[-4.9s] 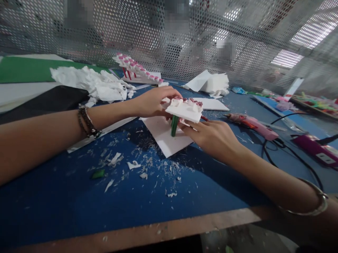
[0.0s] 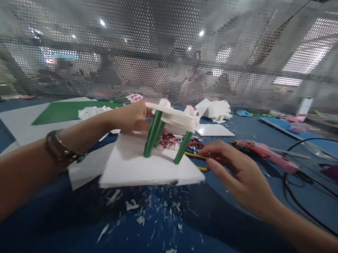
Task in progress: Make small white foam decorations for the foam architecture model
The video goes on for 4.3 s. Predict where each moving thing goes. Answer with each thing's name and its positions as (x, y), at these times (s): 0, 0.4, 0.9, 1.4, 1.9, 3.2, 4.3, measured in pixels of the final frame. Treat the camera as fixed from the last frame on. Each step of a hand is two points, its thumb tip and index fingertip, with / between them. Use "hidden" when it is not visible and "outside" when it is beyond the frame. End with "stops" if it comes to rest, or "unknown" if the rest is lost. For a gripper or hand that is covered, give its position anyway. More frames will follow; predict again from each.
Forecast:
white foam staircase model with green pillars: (161, 139) (182, 153) (176, 163) (177, 162) (176, 165) (176, 160) (178, 173)
left hand: (166, 126)/(169, 125) (180, 142)/(187, 126) (166, 164)/(186, 131) (171, 166)/(181, 136) (168, 166)/(180, 138) (165, 160)/(181, 134) (159, 163)/(183, 132)
right hand: (206, 161)/(198, 158) (200, 164)/(191, 154) (202, 163)/(191, 155) (204, 168)/(201, 176) (202, 173)/(198, 182) (211, 158)/(214, 170) (198, 182)/(197, 184)

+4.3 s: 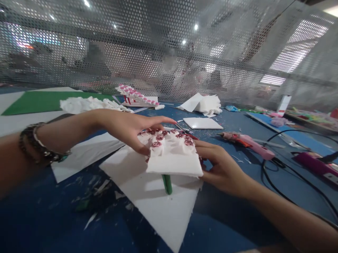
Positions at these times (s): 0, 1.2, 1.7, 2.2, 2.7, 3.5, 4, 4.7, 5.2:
white foam staircase model with green pillars: (166, 160) (188, 111) (172, 98) (171, 101) stops
thin white rectangular foam sheet: (89, 153) (89, 153) (89, 153) (89, 153) (89, 153) (89, 153) (89, 153) (91, 152) (123, 133)
left hand: (148, 152)/(174, 122) (114, 94)/(129, 90) (115, 114)/(126, 109) (114, 119)/(120, 119) (116, 120)/(123, 121) (111, 103)/(107, 105) (99, 109)/(101, 109) (115, 139)/(118, 136) (150, 107)/(153, 87)
right hand: (185, 168)/(185, 170) (204, 112)/(200, 113) (179, 99)/(182, 97) unknown

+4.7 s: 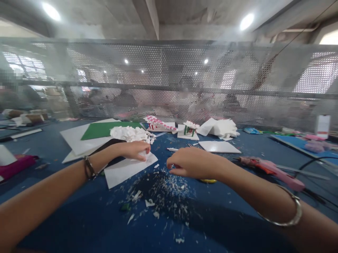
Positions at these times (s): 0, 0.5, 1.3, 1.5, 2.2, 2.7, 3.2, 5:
thin white rectangular foam sheet: (130, 167) (158, 154) (183, 131) (185, 179) (190, 180) (190, 176) (192, 174) (194, 175)
left hand: (145, 158)/(147, 156) (173, 137)/(174, 123) (169, 136)/(167, 139) (176, 184)/(173, 189) (175, 198)/(174, 204) (177, 199)/(171, 203) (176, 200)/(172, 201) (176, 197)/(172, 192)
right hand: (172, 172)/(172, 173) (174, 135)/(176, 140) (196, 140)/(195, 119) (189, 189)/(187, 186) (183, 224)/(183, 210) (181, 199)/(186, 206) (188, 197)/(188, 203) unknown

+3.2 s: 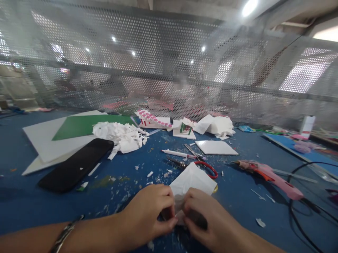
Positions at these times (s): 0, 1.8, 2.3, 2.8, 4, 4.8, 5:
thin white rectangular foam sheet: (190, 185) (193, 184) (190, 187) (175, 189) (172, 188) stops
left hand: (173, 221)/(169, 222) (172, 212)/(168, 207) (178, 215)/(174, 211) (173, 232)/(173, 237) (167, 220)/(161, 226) (162, 234)/(167, 224) (167, 234)/(164, 226)

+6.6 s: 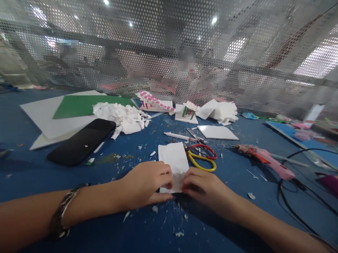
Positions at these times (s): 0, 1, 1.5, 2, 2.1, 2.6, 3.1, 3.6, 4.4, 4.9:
thin white rectangular foam sheet: (173, 166) (175, 164) (175, 166) (178, 167) (176, 169) (178, 168) (176, 168) (178, 169) (180, 168) (182, 178)
left hand: (170, 196)/(168, 191) (171, 188)/(174, 193) (167, 194)/(167, 193) (167, 190)/(166, 192) (169, 189)/(167, 191) (169, 189)/(169, 192) (171, 191)/(165, 191) (168, 189)/(164, 190) (187, 177)/(179, 180) (186, 167)/(187, 170)
right hand: (183, 191)/(182, 194) (186, 186)/(184, 192) (188, 193)/(184, 194) (187, 193)/(182, 194) (188, 193)/(182, 193) (190, 194)/(186, 193) (192, 194)/(185, 194) (190, 191)/(186, 193) (186, 173)/(185, 174) (193, 173)/(188, 165)

